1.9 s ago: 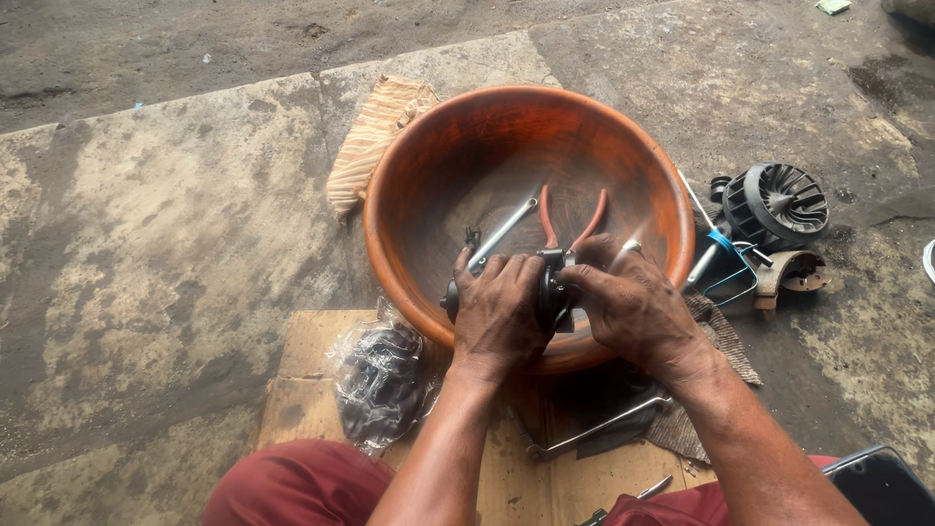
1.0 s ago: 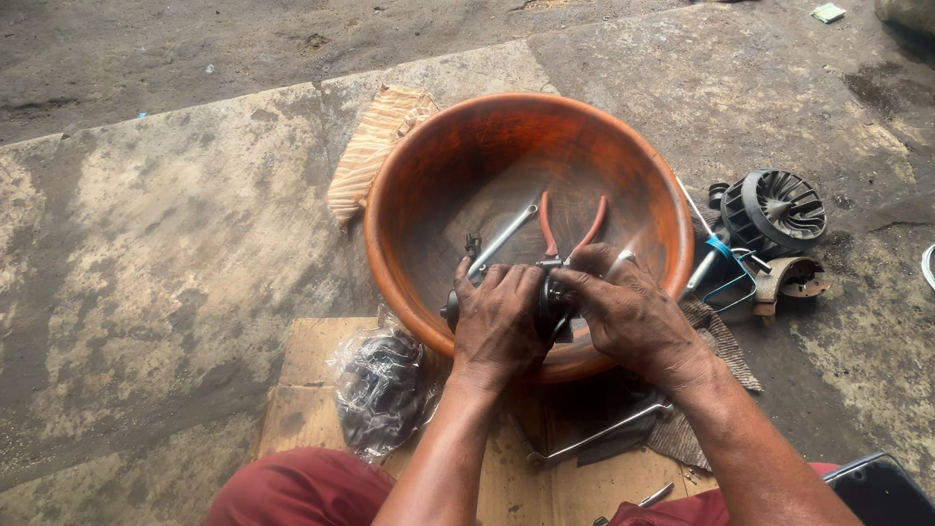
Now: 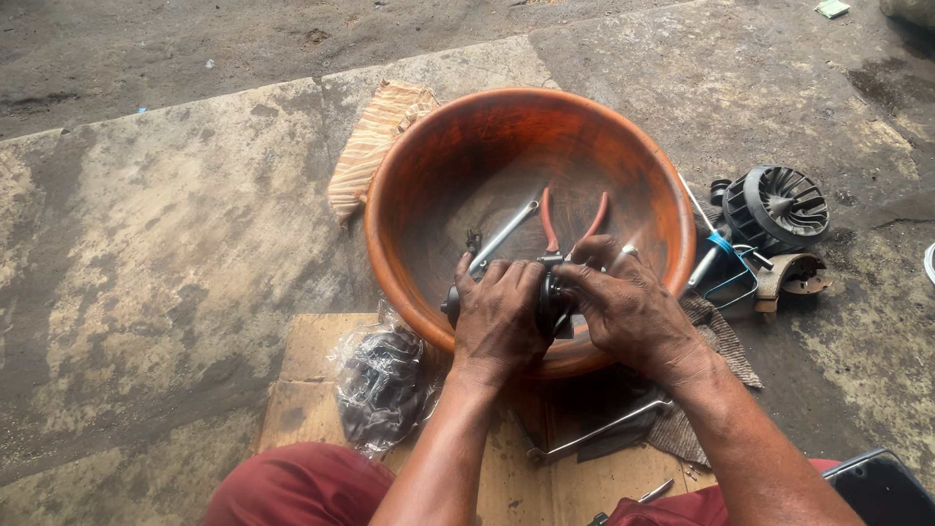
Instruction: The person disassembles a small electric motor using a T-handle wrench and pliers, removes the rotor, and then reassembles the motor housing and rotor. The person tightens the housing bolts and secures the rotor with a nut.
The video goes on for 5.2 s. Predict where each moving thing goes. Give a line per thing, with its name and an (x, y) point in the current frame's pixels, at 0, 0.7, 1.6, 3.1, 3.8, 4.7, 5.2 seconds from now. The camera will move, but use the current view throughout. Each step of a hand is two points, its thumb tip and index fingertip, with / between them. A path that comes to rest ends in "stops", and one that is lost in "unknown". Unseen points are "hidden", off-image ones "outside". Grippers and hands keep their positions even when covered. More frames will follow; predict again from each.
large silver ring wrench: (603, 427) (603, 427) (603, 427) (603, 427) (603, 427) (648, 442) (574, 462)
left hand: (569, 310)/(545, 269) (569, 309)/(545, 271) (571, 309)/(545, 269) (567, 312)/(549, 273) (568, 313)/(546, 273) (560, 317)/(541, 268) (549, 317)/(534, 266)
right hand: (571, 294)/(557, 275) (571, 294)/(555, 266) (580, 290)/(560, 285) (567, 289)/(563, 285) (571, 291)/(557, 280) (527, 454)/(530, 427) (534, 369)/(519, 353)

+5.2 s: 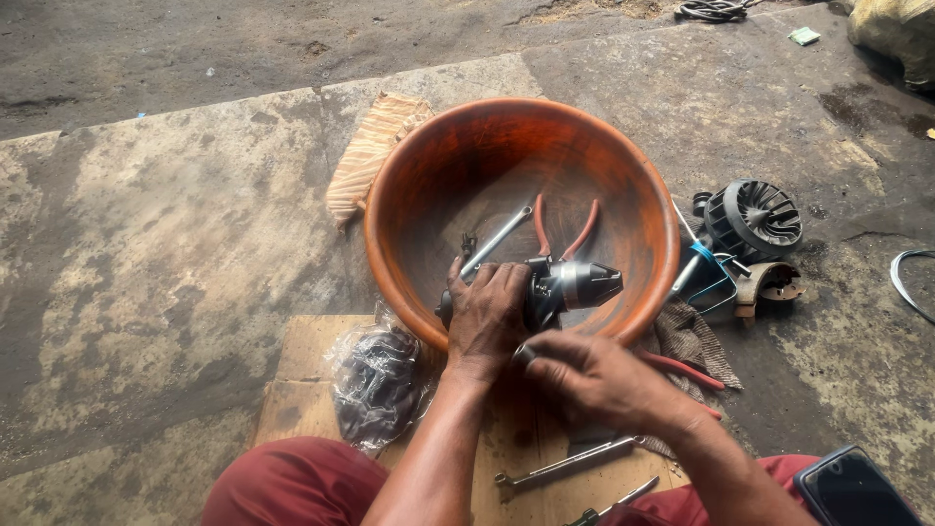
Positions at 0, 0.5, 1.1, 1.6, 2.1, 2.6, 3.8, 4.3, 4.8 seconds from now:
black electric motor: (545, 291) (494, 219) (386, 203) (529, 250) (548, 264) (547, 267) (539, 254) stops
long silver socket: (524, 354) (545, 399) (568, 450) stops
small metal bolt: hidden hidden hidden (597, 276) (565, 289) (551, 290) (543, 284) (540, 288) (541, 295)
left hand: (542, 320)/(528, 270) (517, 254)/(457, 207) (437, 224)/(355, 212) (549, 276)/(493, 230) (564, 299)/(518, 256) (557, 287)/(515, 259) (558, 286)/(507, 251) stops
right hand: (529, 367)/(514, 353) (552, 434)/(554, 423) (478, 274)/(478, 265) (611, 283)/(604, 268) (578, 296)/(577, 286) (558, 288)/(561, 276) (546, 287)/(544, 275) (545, 290)/(547, 281) (547, 298)/(551, 285)

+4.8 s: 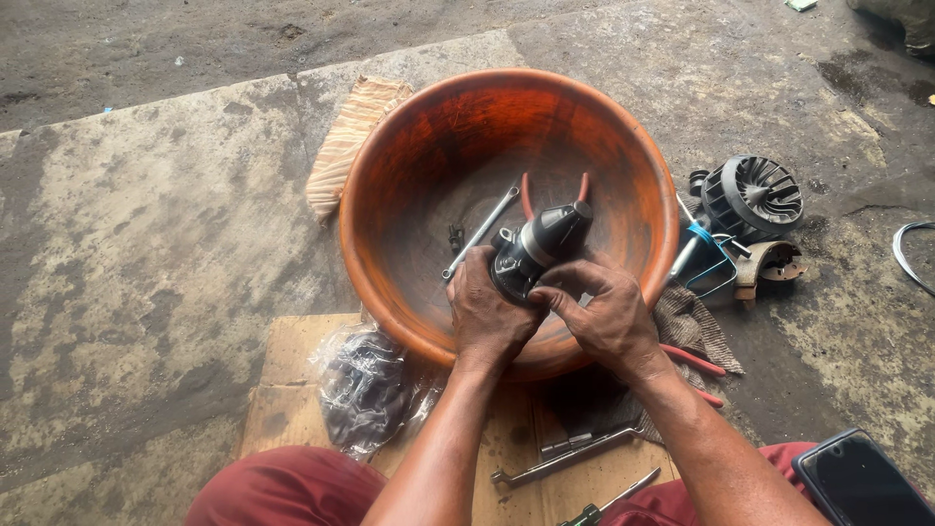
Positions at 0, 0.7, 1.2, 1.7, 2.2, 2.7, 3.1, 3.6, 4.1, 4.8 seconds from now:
black electric motor: (532, 254) (527, 253) (523, 254) (522, 253) (521, 253) (512, 249) (511, 245) (520, 256) (524, 252) (518, 259)
long silver socket: (567, 444) (567, 444) (567, 444) (567, 444) (567, 444) (556, 451) (551, 426) (557, 267) (555, 271) (532, 280)
left hand: (553, 288)/(495, 253) (550, 286)/(493, 251) (548, 287)/(491, 252) (546, 286)/(490, 254) (547, 289)/(489, 252) (537, 284)/(480, 251) (534, 283)/(478, 252) (540, 293)/(488, 252) (546, 293)/(490, 252) (547, 285)/(491, 254)
right hand: (536, 297)/(541, 282) (535, 293)/(539, 281) (533, 295)/(529, 282) (528, 292)/(528, 285) (527, 294)/(526, 281) (571, 457)/(560, 440) (576, 451)/(555, 427) (564, 276)/(569, 236) (563, 276)/(569, 254) (541, 273)/(541, 246)

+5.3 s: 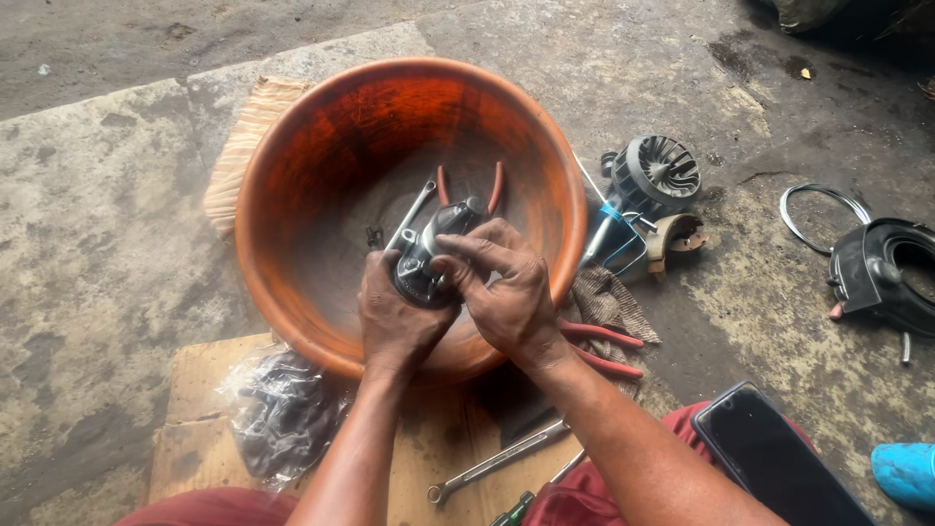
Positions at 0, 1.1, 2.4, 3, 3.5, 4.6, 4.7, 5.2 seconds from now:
right hand: (435, 266)/(437, 240) (447, 258)/(444, 234) (435, 267)/(455, 258) (449, 263)/(441, 245) (453, 261)/(456, 248) (464, 267)/(454, 257) (459, 266)/(458, 254) (458, 274)/(442, 249)

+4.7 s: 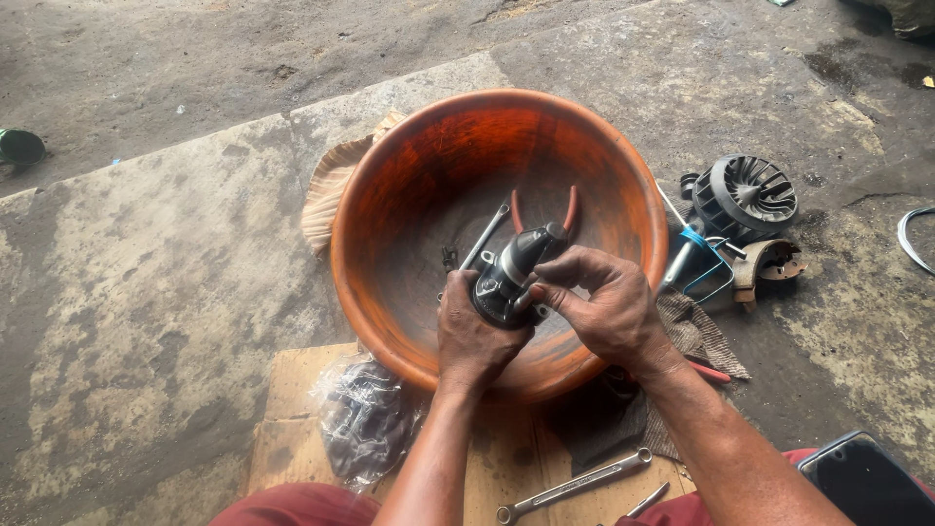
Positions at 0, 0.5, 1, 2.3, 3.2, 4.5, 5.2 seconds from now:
black electric motor: (511, 279) (501, 274) (504, 278) (500, 279) (503, 264) (498, 245) (489, 251)
long silver socket: (524, 300) (517, 296) (519, 297) (534, 272) (541, 272) (535, 242) (514, 252)
left hand: (537, 313)/(481, 279) (535, 307)/(475, 277) (531, 304)/(475, 279) (520, 326)/(477, 237) (530, 295)/(498, 229) (524, 244)/(498, 217) (517, 246)/(487, 221)
right hand: (534, 291)/(532, 279) (532, 299)/(517, 274) (514, 288)/(523, 277) (522, 291)/(511, 232) (546, 267)/(531, 244) (541, 235)/(536, 213) (525, 241)/(524, 229)

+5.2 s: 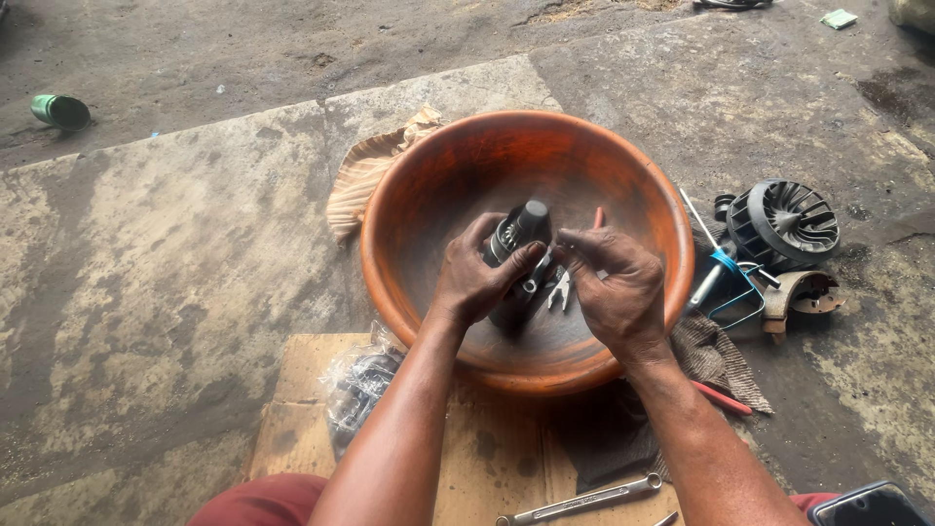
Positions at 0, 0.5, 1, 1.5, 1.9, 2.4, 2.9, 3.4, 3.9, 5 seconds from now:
black electric motor: (519, 257) (521, 259) (519, 260) (520, 262) (516, 280) (499, 281) (505, 290) (520, 295) (521, 288) (515, 276)
large silver ring wrench: (580, 501) (580, 501) (580, 501) (580, 501) (580, 501) (541, 513) (585, 230) (583, 172) (615, 224) (586, 253)
long silver socket: (546, 260) (556, 261) (549, 261) (551, 267) (540, 253) (506, 255) hidden hidden hidden hidden
left hand: (549, 255)/(519, 226) (550, 261)/(521, 225) (547, 261)/(520, 228) (557, 268)/(529, 220) (558, 262)/(525, 249) (521, 262)/(495, 251) (538, 279)/(519, 262) (551, 297)/(561, 260) (549, 298)/(548, 268) (535, 303)/(534, 230)
right hand: (559, 251)/(558, 238) (561, 252)/(559, 239) (554, 252)/(548, 238) (553, 261)/(548, 241) (547, 270)/(557, 214) (567, 512)/(565, 502) (596, 219)/(595, 246) (559, 245)/(551, 230) (574, 255)/(575, 256) (548, 258)/(571, 279)

